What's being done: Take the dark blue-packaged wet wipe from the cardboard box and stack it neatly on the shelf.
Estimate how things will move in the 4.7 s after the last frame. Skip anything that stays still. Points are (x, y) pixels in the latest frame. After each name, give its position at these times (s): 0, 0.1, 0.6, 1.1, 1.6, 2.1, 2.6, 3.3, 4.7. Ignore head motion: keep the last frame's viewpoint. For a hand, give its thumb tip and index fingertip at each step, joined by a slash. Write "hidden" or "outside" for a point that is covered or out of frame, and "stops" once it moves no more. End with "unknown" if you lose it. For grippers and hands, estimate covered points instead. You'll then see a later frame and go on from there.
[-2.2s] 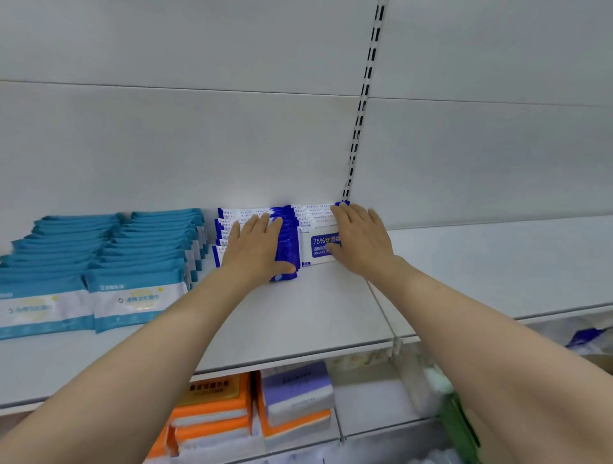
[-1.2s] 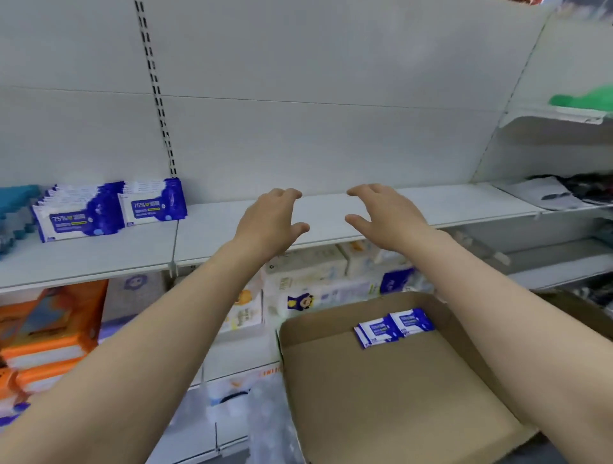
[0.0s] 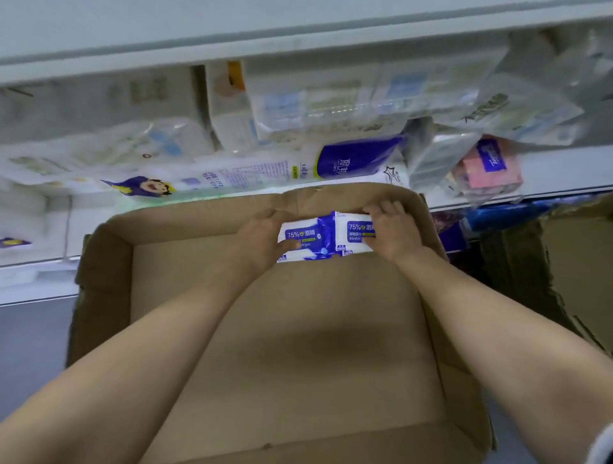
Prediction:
dark blue and white wet wipe pack: (305, 236) (308, 236) (298, 242) (161, 288) outside outside outside outside outside
dark blue and white wet wipe pack: (360, 232) (362, 234) (362, 247) (224, 288) outside hidden outside hidden outside
left hand: (296, 243)/(291, 219) (299, 244)/(290, 223) (292, 255)/(272, 239) (139, 316)/(135, 308) outside outside outside outside outside
right hand: (364, 240)/(368, 211) (364, 242)/(375, 217) (360, 247)/(370, 233) (230, 286)/(238, 269) outside unknown

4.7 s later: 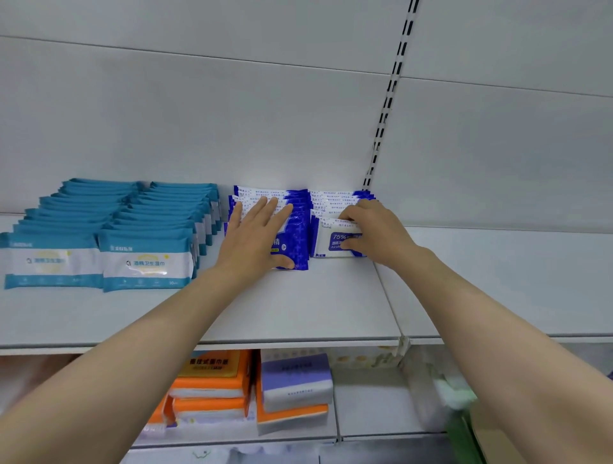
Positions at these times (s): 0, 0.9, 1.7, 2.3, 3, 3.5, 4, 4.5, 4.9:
dark blue and white wet wipe pack: (340, 239) (339, 239) (368, 243) stops
dark blue and white wet wipe pack: outside outside outside outside outside outside (569, 462) outside outside
left hand: (294, 260)/(287, 201) (296, 258)/(287, 201) (400, 277)/(385, 216) outside outside outside/(583, 448) outside/(566, 456) outside outside
right hand: (342, 242)/(341, 220) (337, 249)/(333, 205) (472, 252)/(476, 211) outside outside outside outside outside outside

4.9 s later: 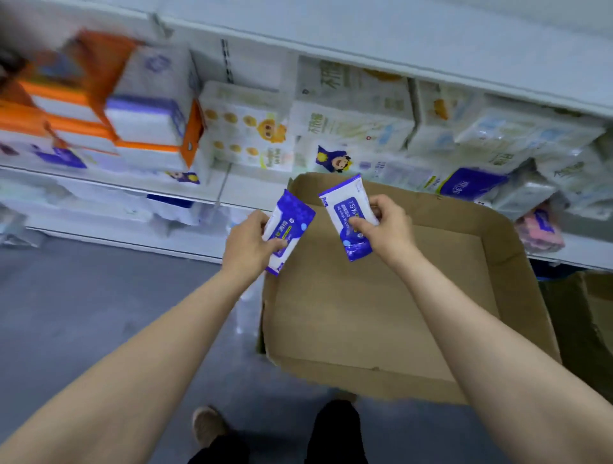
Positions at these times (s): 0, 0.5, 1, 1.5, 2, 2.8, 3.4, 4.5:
dark blue and white wet wipe pack: (285, 231) (75, 104) outside outside outside outside outside outside
dark blue and white wet wipe pack: (351, 217) (129, 38) outside outside outside outside outside outside
left hand: (284, 241)/(272, 229) (63, 123)/(32, 98) outside outside outside outside outside outside
right hand: (352, 220)/(359, 210) (148, 49)/(156, 15) outside outside outside outside outside outside

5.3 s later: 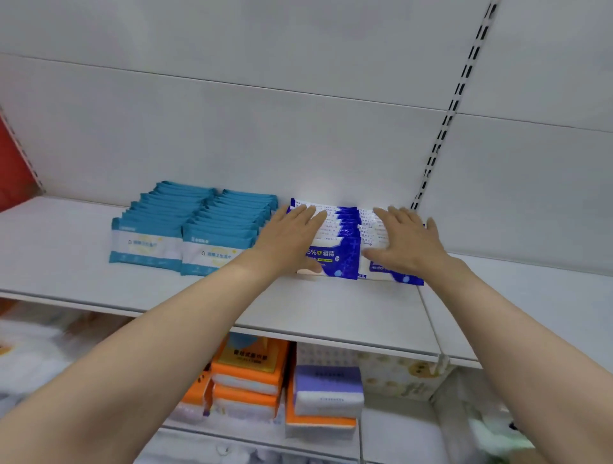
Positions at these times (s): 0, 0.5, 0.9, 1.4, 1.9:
left hand: (324, 265)/(323, 207) (171, 248)/(173, 186) (162, 267)/(181, 204) (167, 264)/(187, 205) (166, 264)/(185, 203)
right hand: (364, 249)/(378, 206) (208, 258)/(220, 200) (209, 275)/(221, 212) (212, 268)/(220, 208) (210, 266)/(221, 210)

